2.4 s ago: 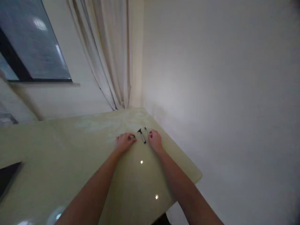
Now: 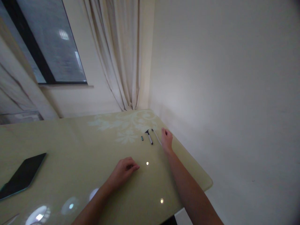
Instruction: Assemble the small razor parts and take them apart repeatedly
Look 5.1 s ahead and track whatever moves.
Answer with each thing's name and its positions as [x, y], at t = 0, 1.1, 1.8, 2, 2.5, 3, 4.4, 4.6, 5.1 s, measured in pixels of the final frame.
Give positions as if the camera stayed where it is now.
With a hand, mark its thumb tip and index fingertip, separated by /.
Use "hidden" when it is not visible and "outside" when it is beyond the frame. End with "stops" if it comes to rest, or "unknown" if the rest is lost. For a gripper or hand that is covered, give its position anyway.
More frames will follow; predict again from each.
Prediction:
silver and black razor handle: [150, 138] [148, 137] [147, 135] [134, 140] [118, 142] [117, 146] stops
green and black razor cartridge: [142, 138] [134, 142] [111, 145] [109, 146] [105, 146] [103, 147] [105, 146] stops
green and black razor cartridge: [147, 131] [146, 132] [144, 130] [130, 134] [116, 137] stops
white toothbrush with dark bristles: [157, 137] [157, 137] [157, 137] [157, 137] [157, 137] [157, 137] [127, 143] stops
left hand: [138, 165]/[135, 172] [134, 144]/[133, 141] [110, 147]/[110, 143] [110, 148]/[109, 144] [107, 148]/[106, 144] [104, 149]/[105, 145] [106, 149]/[106, 145] [106, 149]/[106, 143] [116, 155]/[117, 151]
right hand: [164, 128]/[163, 135] [149, 137]/[150, 138] [148, 137]/[150, 140] [135, 141]/[137, 142] [118, 144]/[121, 144] [118, 142]/[123, 144] [129, 145]/[128, 141] [128, 145]/[128, 142] [125, 147]/[126, 146]

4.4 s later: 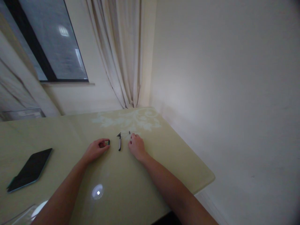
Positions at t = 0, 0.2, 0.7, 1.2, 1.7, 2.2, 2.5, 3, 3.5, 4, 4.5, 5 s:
silver and black razor handle: [120, 142] [120, 142] [119, 142] [120, 142] [120, 142] [119, 143] [119, 143] [119, 144] [133, 142] [144, 138] [144, 141] [146, 146]
green and black razor cartridge: [119, 134] [119, 134] [118, 135] [118, 135] [118, 135] [117, 134] [117, 134] [119, 135] [137, 127] [139, 129] [138, 134] [138, 139]
left hand: [110, 145]/[109, 141] [110, 145]/[109, 140] [119, 151]/[120, 147] [120, 151]/[122, 148] [120, 151]/[122, 146] [104, 142]/[105, 149] [122, 146]/[116, 154] [122, 147]/[117, 154] [130, 149]/[128, 152] [124, 146]/[125, 145] [139, 141]/[139, 130] [139, 144]/[140, 136]
right hand: [131, 141]/[131, 138] [131, 142]/[131, 139] [128, 144]/[129, 143] [127, 145]/[128, 144] [127, 144]/[128, 140] [139, 141]/[138, 140] [138, 141]/[137, 141] [137, 142]/[136, 142] [138, 139]/[131, 140] [140, 138]/[136, 140] [144, 136]/[141, 147] [143, 140]/[139, 148]

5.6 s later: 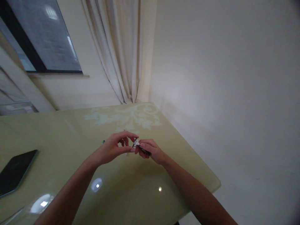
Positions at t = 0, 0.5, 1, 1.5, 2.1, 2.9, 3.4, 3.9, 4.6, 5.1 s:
silver and black razor handle: [143, 149] [143, 149] [144, 148] [155, 135] [158, 131] [152, 135] [150, 138] [145, 143] [145, 141] [147, 142]
green and black razor cartridge: [104, 142] [104, 142] [104, 142] [104, 142] [104, 142] [104, 142] [103, 143] [130, 140] [135, 145] [136, 144]
green and black razor cartridge: [135, 142] [135, 143] [136, 141] [142, 137] [146, 133] stops
left hand: [135, 148]/[137, 139] [136, 149]/[138, 139] [137, 147]/[138, 137] [143, 140]/[141, 134] [147, 136]/[145, 131] [103, 142]/[101, 139] [106, 145]/[105, 141] [131, 143]/[134, 136] [136, 147]/[139, 139] [133, 137]/[134, 135]
right hand: [140, 144]/[136, 153] [141, 144]/[141, 153] [141, 143]/[144, 152] [154, 127]/[153, 134] [160, 124]/[156, 131] [151, 130]/[150, 137] [148, 133]/[148, 140] [137, 140]/[135, 144] [138, 143]/[136, 144] [136, 144]/[136, 143]

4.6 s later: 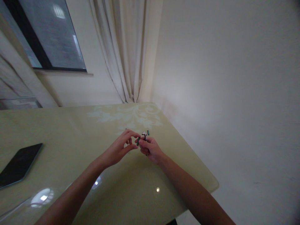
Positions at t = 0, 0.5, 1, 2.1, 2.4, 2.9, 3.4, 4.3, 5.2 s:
silver and black razor handle: [146, 139] [148, 141] [146, 149] [146, 138] [145, 144] [143, 145] [143, 145] [142, 143] [145, 144]
green and black razor cartridge: [138, 142] [138, 141] [139, 145] [138, 140] [134, 135] [135, 138] [136, 138] [135, 140] [134, 140]
left hand: [137, 145]/[141, 137] [134, 136]/[136, 133] [139, 143]/[140, 147] [138, 144]/[140, 136] [134, 140]/[135, 131] [136, 143]/[138, 134] [136, 145]/[139, 135] stops
right hand: [139, 141]/[137, 142] [137, 142]/[137, 141] [139, 148]/[135, 142] [139, 140]/[137, 143] [143, 136]/[136, 144] [142, 139]/[137, 148] [142, 140]/[137, 149] [140, 143]/[138, 149] [138, 145]/[135, 146]

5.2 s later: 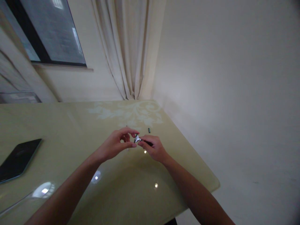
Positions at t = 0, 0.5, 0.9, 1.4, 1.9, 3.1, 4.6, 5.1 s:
silver and black razor handle: [146, 142] [145, 136] [146, 132] [159, 128] [161, 130] stops
green and black razor cartridge: [135, 139] [133, 133] [132, 130] [155, 122] [158, 123] hidden [158, 123] [158, 123]
green and black razor cartridge: [149, 130] [149, 130] [149, 130] [149, 130] [149, 130] [146, 130] [127, 142] [127, 142]
white toothbrush with dark bristles: [127, 140] [127, 140] [127, 140] [127, 140] [129, 133] [161, 128] [136, 135] [138, 135]
left hand: [138, 145]/[139, 134] [135, 137]/[134, 129] [135, 135]/[133, 124] [124, 146]/[131, 145] [135, 143]/[137, 143] [146, 132]/[146, 128] [127, 142]/[124, 141] [128, 142]/[124, 142]
right hand: [138, 143]/[136, 144] [142, 137]/[139, 136] [144, 134]/[144, 131] [159, 129]/[160, 131] [161, 131]/[161, 131] [155, 123]/[157, 131] [128, 138]/[130, 141] [128, 136]/[129, 140]

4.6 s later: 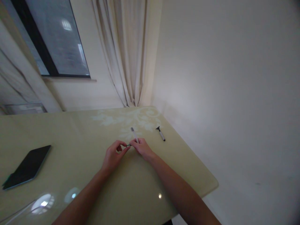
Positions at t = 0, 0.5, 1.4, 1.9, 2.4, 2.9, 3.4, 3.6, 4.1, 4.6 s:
green and black razor cartridge: [128, 146] [129, 146] [128, 142] [129, 142] [130, 142] [128, 141] [131, 143] [132, 145] [132, 146] [122, 140]
white toothbrush with dark bristles: [137, 139] [139, 139] [140, 139] [141, 139] [141, 138] [141, 138] [143, 138] [143, 139] [140, 138] [139, 146]
left hand: [129, 146]/[126, 146] [130, 146]/[126, 146] [128, 144]/[127, 140] [127, 143]/[126, 141] [128, 144]/[127, 142] [126, 143]/[126, 140] [128, 147]/[129, 143] [131, 149]/[131, 143] [132, 150]/[131, 142] [124, 143]/[122, 136]

